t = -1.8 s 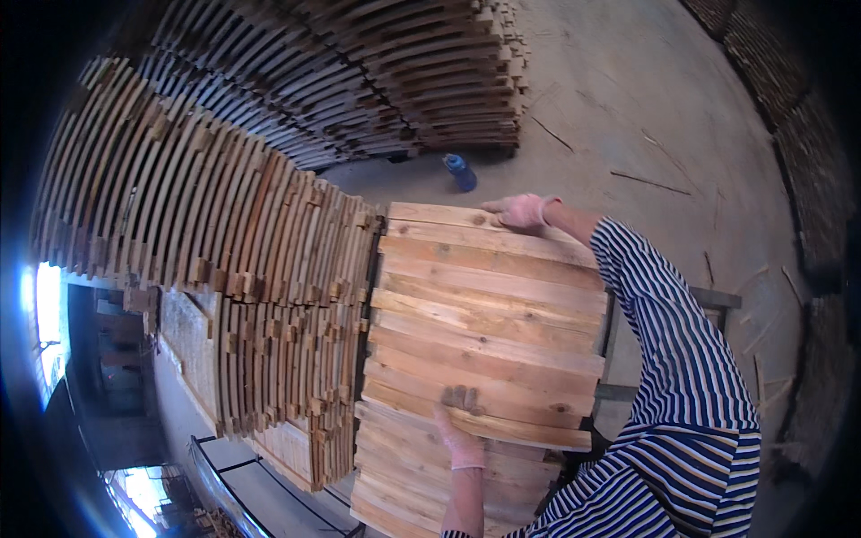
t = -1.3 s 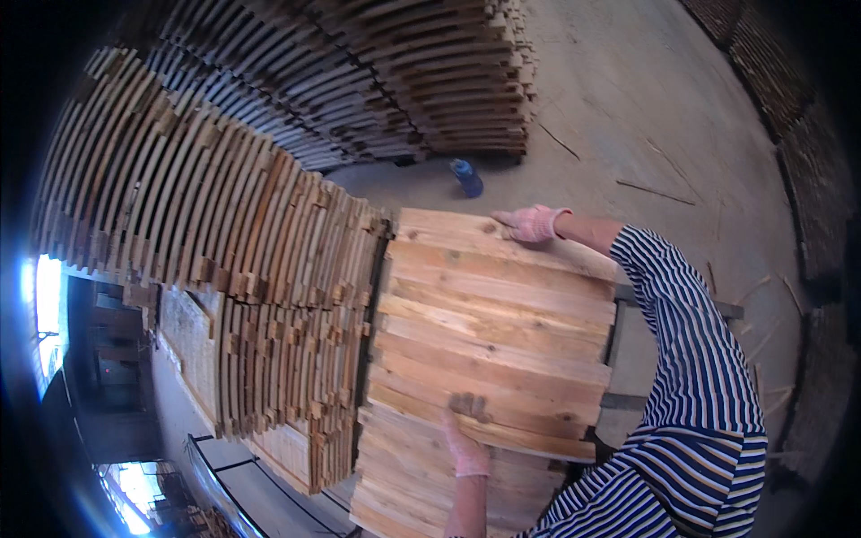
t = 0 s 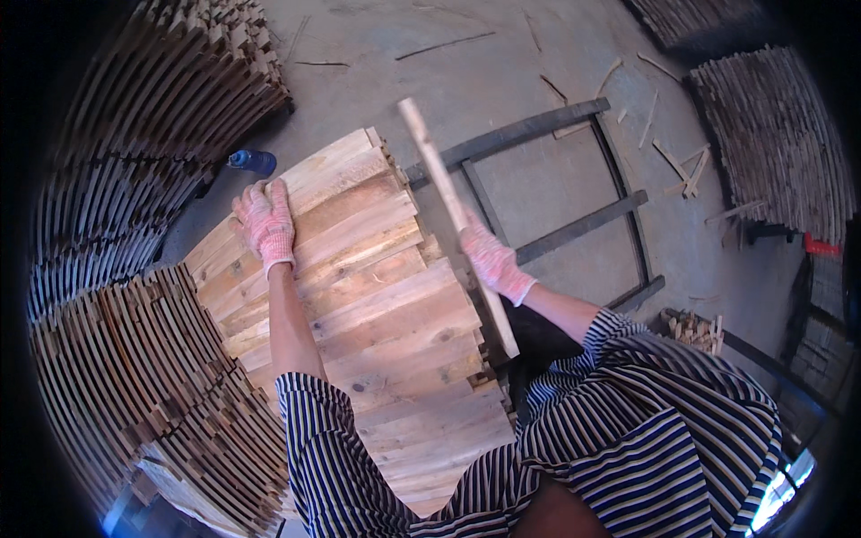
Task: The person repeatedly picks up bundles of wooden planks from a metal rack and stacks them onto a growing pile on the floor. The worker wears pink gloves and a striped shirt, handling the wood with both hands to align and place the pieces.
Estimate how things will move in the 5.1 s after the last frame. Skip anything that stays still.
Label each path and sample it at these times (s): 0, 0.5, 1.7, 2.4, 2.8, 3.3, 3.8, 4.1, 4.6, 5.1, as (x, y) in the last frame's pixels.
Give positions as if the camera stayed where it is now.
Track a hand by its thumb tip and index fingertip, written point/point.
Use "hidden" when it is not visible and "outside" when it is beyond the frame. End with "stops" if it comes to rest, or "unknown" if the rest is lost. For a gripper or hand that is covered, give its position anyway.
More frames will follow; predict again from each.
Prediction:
thin wooden slat: (464, 226) (507, 246) (472, 326) (518, 393) (511, 414) (481, 391) (469, 340) (478, 404) (581, 488) (596, 411)
left hand: (283, 178)/(263, 179) (273, 185)/(257, 185) (452, 498)/(438, 503) (457, 483)/(459, 479) (448, 477)/(448, 466) (449, 478)/(448, 466) (446, 472)/(446, 469) (472, 479)/(463, 482) (587, 499)/(569, 492) (652, 374)/(667, 363)
right hand: (465, 237)/(469, 210) (493, 267)/(485, 246) (470, 346)/(464, 334) (511, 402)/(505, 389) (506, 431)/(497, 413) (486, 411)/(483, 396) (462, 345)/(461, 341) (490, 419)/(468, 400) (591, 461)/(562, 476) (613, 407)/(587, 402)

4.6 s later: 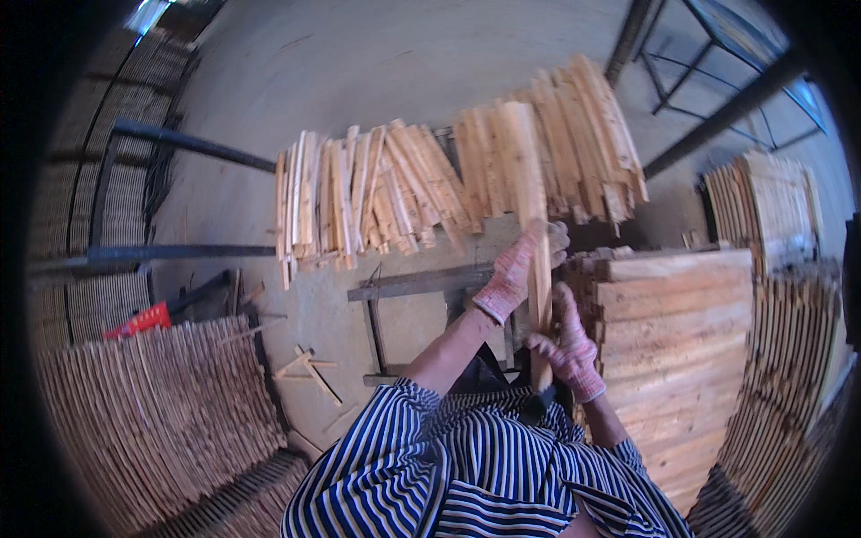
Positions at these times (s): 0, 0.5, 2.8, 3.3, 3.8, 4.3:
thin wooden slat: (537, 249) (474, 272) hidden hidden hidden hidden
pair of wooden spacer slats: hidden hidden (619, 137) (763, 361) (777, 381) (737, 327)
pair of wooden spacer slats: hidden hidden (684, 167) (764, 438) (784, 450) (724, 494)
left hand: (531, 226)/(552, 229) (375, 232)/(353, 236) (599, 227)/(620, 202) (711, 402)/(732, 390) (746, 423)/(761, 401) (729, 346)/(754, 329)
right hand: (526, 344)/(561, 288) (466, 322)/(491, 306) (601, 335)/(665, 290) (700, 412)/(731, 412) (732, 408)/(755, 408) (689, 506)/(714, 495)

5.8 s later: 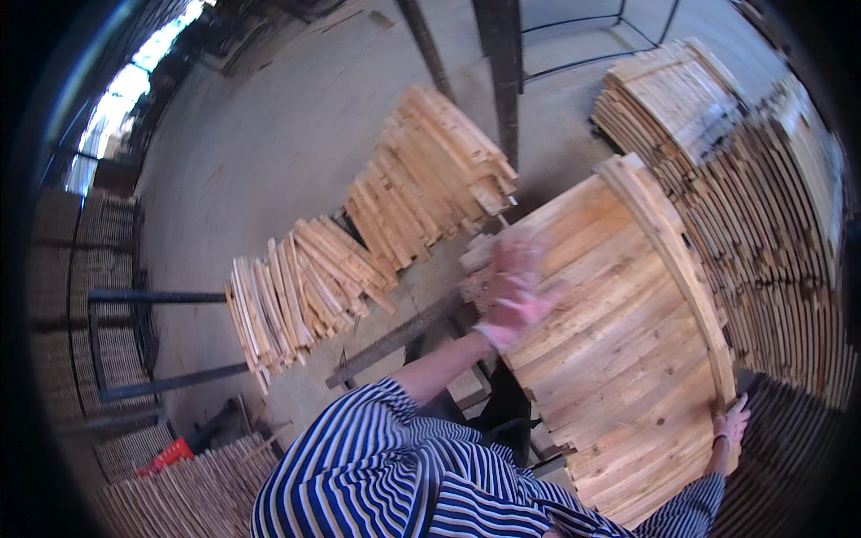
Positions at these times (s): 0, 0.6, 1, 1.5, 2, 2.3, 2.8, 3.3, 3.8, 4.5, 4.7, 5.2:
pair of wooden spacer slats: (717, 363) (727, 397) stops
pair of pale wooden slats: hidden (276, 299) (270, 297) (279, 297) (282, 284) (287, 289) (333, 292) (319, 287) (307, 296) (302, 223) (436, 150) (713, 222)
pair of reddish wooden slats: hidden (296, 286) (296, 286) (296, 286) (296, 286) (296, 286) (296, 294) (313, 297) (327, 306) (315, 217) (385, 142) (659, 163)
left hand: (563, 286)/(543, 236) (351, 371)/(346, 377) (312, 336)/(294, 337) (323, 330)/(325, 327) (296, 305)/(292, 310) (318, 303)/(325, 304) (305, 305)/(295, 306) (328, 299)/(318, 308) (343, 316)/(358, 315) (332, 234)/(357, 223) (418, 232)/(432, 210) (628, 260)/(647, 240)
right hand: (720, 413)/(749, 393) (411, 381)/(416, 352) (415, 389)/(426, 370) (316, 318)/(328, 312) (317, 313)/(333, 304) (319, 317)/(337, 298) (367, 324)/(388, 309) (355, 328)/(378, 309) (338, 338)/(353, 308) (347, 352)/(383, 290) (409, 294)/(475, 226) (614, 289)/(664, 257)

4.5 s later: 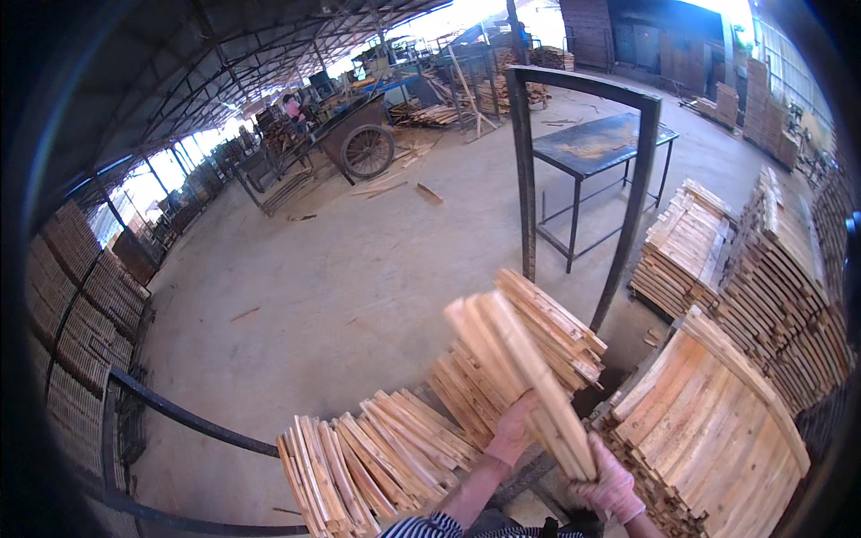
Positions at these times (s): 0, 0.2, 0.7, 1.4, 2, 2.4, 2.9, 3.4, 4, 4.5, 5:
pair of pale wooden slats: (542, 383) (661, 321) (755, 319) (802, 395) (753, 523) (759, 513) (753, 522) (747, 523) (743, 522) (743, 529) (736, 524)
pair of reddish wooden slats: (511, 383) (600, 320) (720, 303) (730, 348) (668, 452) (667, 449) (675, 448) (659, 430) (659, 436) stops
left hand: (537, 396)/(547, 388) (625, 381)/(629, 365) (725, 361)/(729, 347) (733, 379)/(733, 353) (669, 458)/(679, 441) (670, 453)/(674, 443) (679, 452)/(686, 441) (673, 446)/(676, 428) (672, 454)/(681, 435) (676, 460)/(682, 445) (680, 450)/(677, 450)
right hand: (565, 490)/(593, 432) (653, 411)/(670, 364) (720, 381)/(733, 354) (779, 454)/(787, 424) (740, 535)/(741, 524) (744, 530)/(750, 516) (738, 536)/(743, 525) (732, 534)/(736, 521) (731, 530)/(735, 519) outside/(736, 530) outside/(739, 525)

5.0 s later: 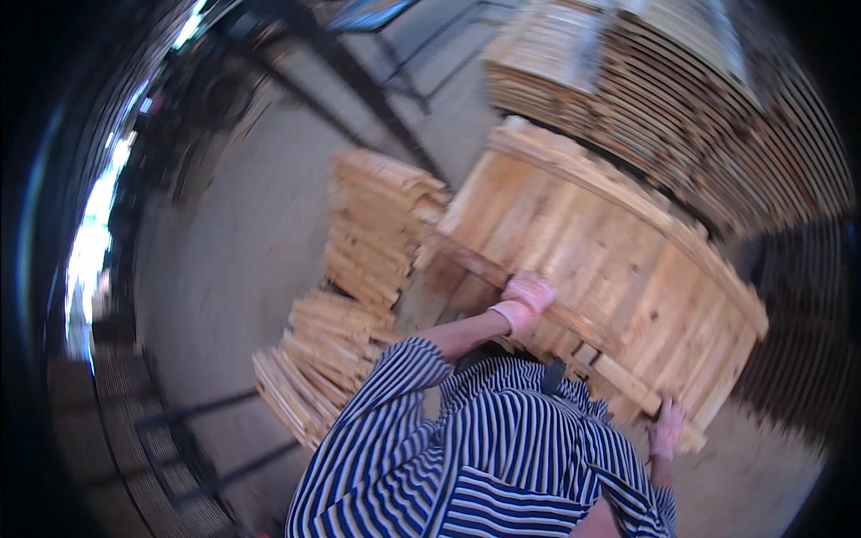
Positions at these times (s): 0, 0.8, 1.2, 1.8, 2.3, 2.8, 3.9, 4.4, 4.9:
pair of pale wooden slats: (648, 399) (666, 409) stops
pair of reddish wooden slats: (518, 285) (523, 303) stops
large bundle of wooden planks: hidden (298, 400) (298, 400) (300, 400) (312, 394) (330, 391) (311, 277) (390, 169) (511, 100)
left hand: (540, 297)/(540, 296) (415, 388)/(399, 388) (302, 435)/(303, 438) (300, 413)/(311, 420) (327, 408)/(339, 399) (338, 413)/(348, 401) (336, 325)/(338, 306) (387, 208)/(389, 155) (498, 192)/(499, 143)
right hand: (654, 415)/(666, 394) (516, 370)/(514, 354) (374, 406)/(379, 391) (324, 409)/(319, 399) (324, 395)/(331, 381) (345, 396)/(351, 391) (364, 333)/(369, 264) (442, 260)/(505, 118) (528, 222)/(569, 135)

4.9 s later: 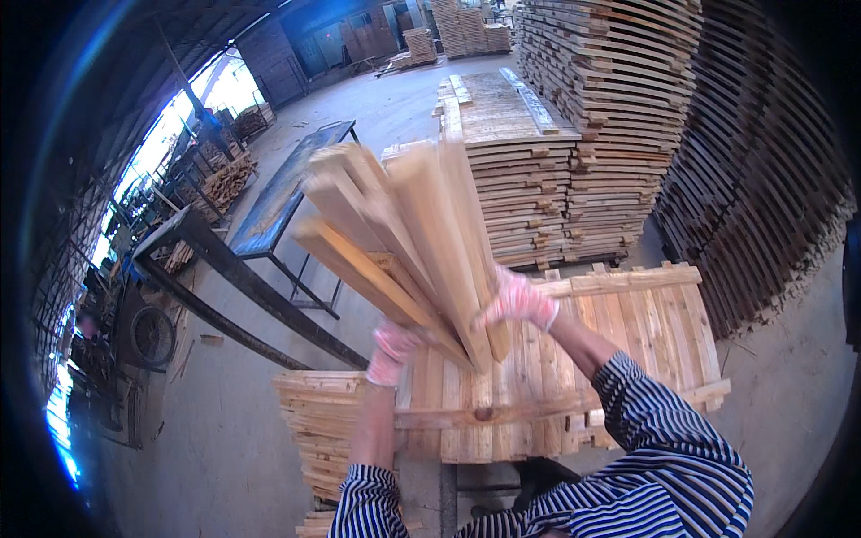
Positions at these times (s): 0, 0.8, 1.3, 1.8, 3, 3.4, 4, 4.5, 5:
large bundle of wooden planks: (417, 256) (468, 273) (574, 229) (656, 321) (631, 343) (631, 343) hidden hidden hidden
single wooden plank: hidden hidden hidden (513, 276) (432, 365) (414, 503) (353, 459) stops
left hand: (436, 334)/(419, 297) (482, 359)/(465, 324) (576, 279)/(523, 246) (656, 324)/(612, 306) (451, 393)/(442, 387) (408, 512)/(409, 512) outside outside outside
right hand: (469, 336)/(465, 263) (507, 347)/(498, 294) (580, 286)/(563, 264) (666, 312)/(672, 310) (512, 460)/(508, 402) (471, 514)/(449, 494) (383, 529)/(361, 513) outside outside

